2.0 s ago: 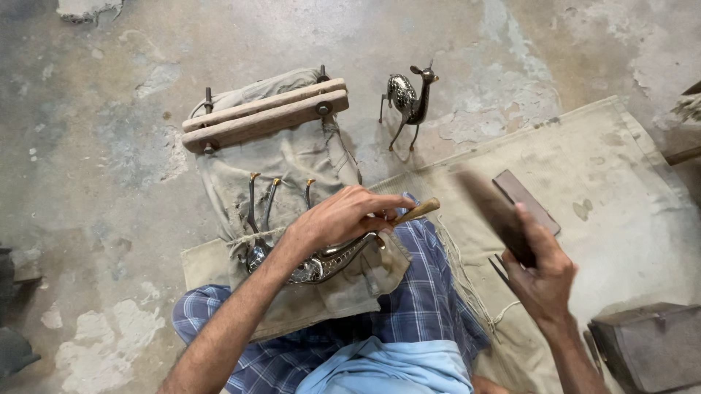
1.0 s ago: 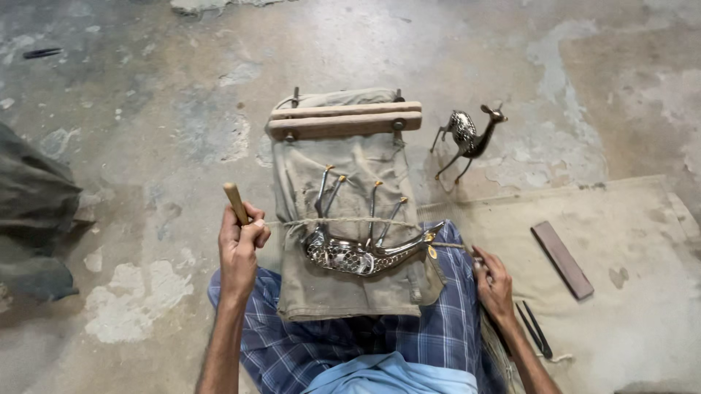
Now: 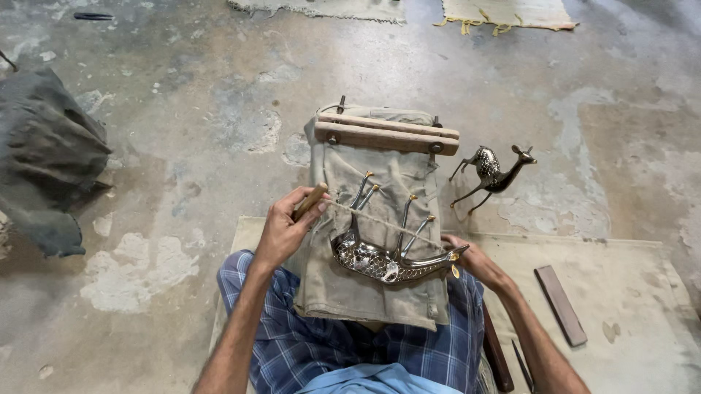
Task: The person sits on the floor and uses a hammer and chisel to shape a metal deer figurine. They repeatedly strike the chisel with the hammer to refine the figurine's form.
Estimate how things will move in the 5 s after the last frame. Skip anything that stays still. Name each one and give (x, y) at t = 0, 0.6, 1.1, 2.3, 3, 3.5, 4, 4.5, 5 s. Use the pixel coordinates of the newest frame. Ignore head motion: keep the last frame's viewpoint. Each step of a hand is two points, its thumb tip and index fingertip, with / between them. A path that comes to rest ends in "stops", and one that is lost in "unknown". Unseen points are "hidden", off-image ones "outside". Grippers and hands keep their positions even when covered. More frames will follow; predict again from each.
polished metal deer figurine: (381, 266) (382, 259) (386, 259) (405, 251) (393, 272) stops
small chisel with tan handle: (307, 204) (338, 312) (357, 337) (292, 264) (281, 227) (296, 223) (294, 226) (261, 241) (273, 264)
beige twisted rope: (383, 222) (393, 283) (398, 337) (382, 227) (370, 236) (384, 239) (423, 224) (410, 237) (416, 235)
left hand: (325, 205)/(329, 198) (342, 332)/(350, 317) (358, 357)/(368, 341) (302, 266)/(307, 253) (297, 228)/(293, 224) (315, 219)/(308, 218) (313, 225)/(311, 221) (280, 240)/(278, 236) (288, 263)/(286, 255)
right hand: (454, 238)/(441, 233) (451, 255)/(446, 242) (459, 257)/(458, 248) (433, 266)/(431, 266) (428, 255)/(426, 233) (421, 276)/(424, 253) (513, 245)/(506, 250) (479, 239)/(465, 240) (480, 294)/(474, 282)

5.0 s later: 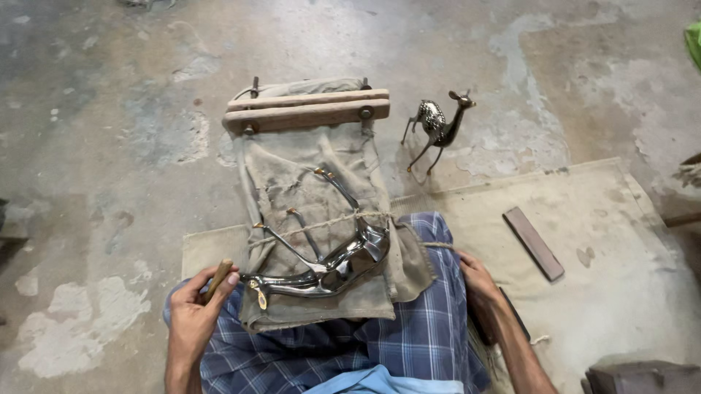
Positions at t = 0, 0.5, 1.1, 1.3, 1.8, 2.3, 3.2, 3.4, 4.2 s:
polished metal deer figurine: (343, 264) (349, 268) (369, 257) (369, 257) (370, 259) (371, 259) (377, 259) stops
small chisel with tan handle: (217, 281) (218, 285) (262, 252) (322, 243) (358, 246) (361, 246) (368, 250) (372, 253) (373, 252)
black metal dividers: (517, 317) (513, 317) (496, 244) (438, 225) (387, 197) (388, 185) (401, 206) (398, 204) (391, 204)
beige twisted rope: (350, 217) (331, 208) stops
left hand: (233, 277)/(231, 267) (249, 286)/(240, 281) (282, 263)/(279, 256) (340, 256)/(347, 224) (370, 270)/(379, 236) (371, 269)/(380, 238) (372, 264)/(388, 244) (369, 263)/(392, 246) (369, 263)/(394, 243)
right hand: (453, 256)/(446, 245) (512, 332)/(525, 323) (507, 268)/(504, 247) (476, 255)/(467, 236) (429, 233)/(418, 219) (428, 232)/(417, 219) (417, 263)/(422, 235) stops

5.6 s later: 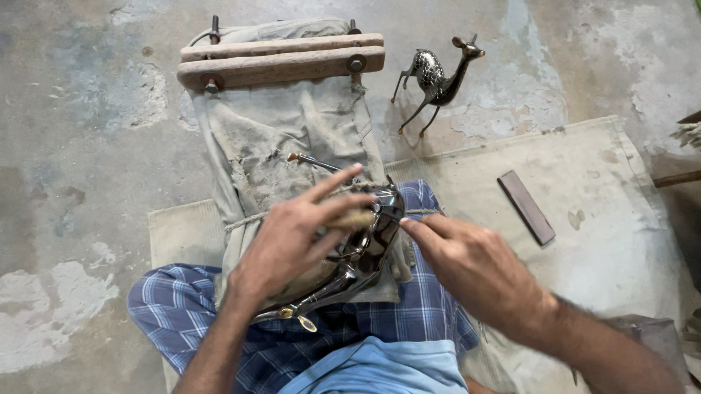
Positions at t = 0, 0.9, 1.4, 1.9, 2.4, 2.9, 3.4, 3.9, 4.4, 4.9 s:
polished metal deer figurine: (370, 244) (364, 245) (364, 245) (363, 247) (365, 246) (364, 244) (360, 240) stops
small chisel with tan handle: (346, 221) (376, 218) (383, 214) (385, 214) (387, 218) (299, 162) (308, 167) stops
black metal dividers: (403, 223) (405, 209) (406, 201) (407, 199) (421, 212) (403, 230) (394, 230) (388, 215) (408, 222) (398, 214)
left hand: (351, 233)/(374, 204) (371, 224)/(394, 199) (382, 215)/(400, 195) (373, 214)/(402, 189) (376, 214)/(400, 198) (306, 171)/(307, 152) (321, 168)/(304, 167) stops
right hand: (427, 238)/(408, 217) (428, 195)/(397, 178) (408, 213)/(381, 169) (417, 222)/(387, 172) (355, 202)/(338, 124) (413, 242)/(404, 218) (420, 232)/(421, 219) (387, 220)/(381, 220) (426, 228)/(395, 221) (408, 236)/(387, 210)

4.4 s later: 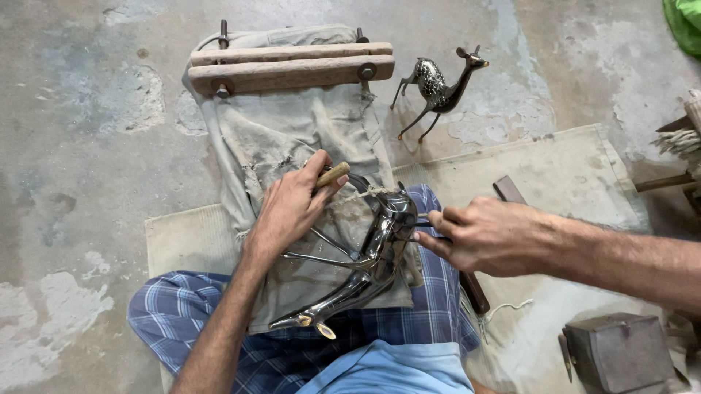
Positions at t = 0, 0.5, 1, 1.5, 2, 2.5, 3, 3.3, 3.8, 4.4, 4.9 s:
small chisel with tan handle: (329, 176) (327, 176) (328, 175) (327, 177) (328, 178) (327, 181) (323, 179) (287, 196) (353, 277) (358, 271) (361, 276)
black metal dividers: (429, 231) (419, 223) (417, 220) (424, 229) (420, 227) (425, 220) (432, 226) (437, 230) (446, 275) (436, 268) (430, 267)
left hand: (344, 179)/(324, 173) (343, 178)/(324, 171) (342, 179)/(322, 172) (343, 181)/(325, 168) (344, 182)/(327, 171) (346, 184)/(323, 176) (341, 182)/(322, 170) (304, 192)/(304, 165) (368, 305)/(380, 244) (374, 306)/(386, 242) (371, 305)/(392, 250)
right hand: (448, 237)/(416, 230) (430, 244)/(407, 219) (452, 231)/(414, 204) (447, 250)/(428, 210) (431, 220)/(446, 242) (422, 223)/(423, 220) (413, 246)/(410, 249) (451, 246)/(443, 219) (448, 294)/(436, 264) (433, 285)/(422, 253) (425, 283)/(431, 251)

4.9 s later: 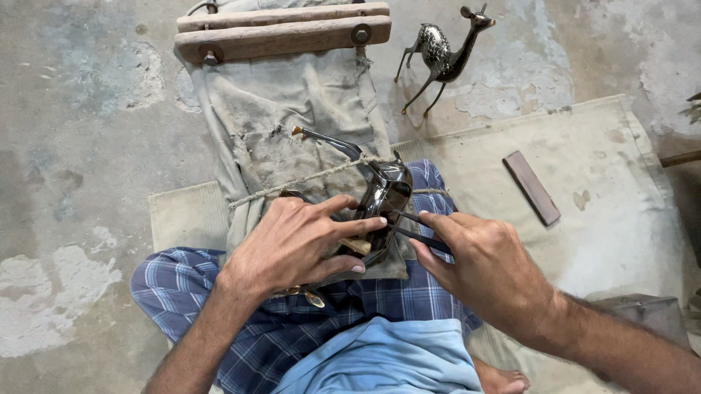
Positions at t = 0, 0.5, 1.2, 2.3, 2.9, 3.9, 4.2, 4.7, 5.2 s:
polished metal deer figurine: (377, 219) (376, 218) (369, 225) (375, 229) (367, 230) (363, 228) (368, 216) stops
small chisel with tan handle: (352, 243) (354, 245) (281, 221) (373, 243) (371, 238) (366, 232) (290, 151) (306, 156) (304, 156)
black metal dividers: (422, 233) (422, 232) (386, 231) hidden (418, 215) hidden hidden (383, 233) hidden
left hand: (361, 271)/(384, 218) (360, 273)/(388, 219) (297, 210)/(309, 183) (369, 235)/(381, 218) (377, 223)/(391, 197) (361, 229)/(377, 213) (293, 143)/(291, 101) (306, 159)/(302, 126) (304, 159)/(301, 120)
right hand: (416, 249)/(423, 217) (416, 248)/(427, 219) (421, 244)/(395, 235) (404, 212)/(372, 180) (420, 242)/(397, 180) (372, 232)/(381, 194) (423, 247)/(397, 221) (419, 266)/(414, 246) (372, 233)/(382, 236)

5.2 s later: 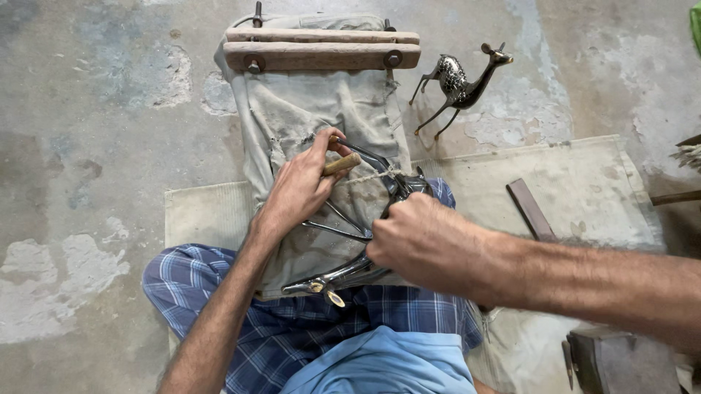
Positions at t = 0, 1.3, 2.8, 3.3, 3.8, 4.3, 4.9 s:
polished metal deer figurine: (392, 228) (397, 229) (409, 239) stops
small chisel with tan handle: (337, 166) (338, 167) (323, 172) (360, 188) (437, 197) (461, 212) (469, 221)
dark wooden mallet stick: (521, 308) (521, 308) (521, 308) (521, 308) (544, 259) outside outside
black metal dividers: hidden (425, 236) (424, 240) (495, 259) (491, 264) hidden hidden
left hand: (336, 170)/(338, 133) (339, 171)/(340, 134) (341, 167)/(328, 131) (379, 193)/(371, 192) (439, 224)/(436, 172) (448, 234)/(466, 201) (445, 240)/(473, 212)
right hand: (402, 242)/(412, 246) (440, 247)/(427, 220) (444, 262)/(437, 233) (500, 264)/(503, 250) (457, 281)/(469, 267) (495, 272)/(508, 255) (517, 246)/(543, 218)

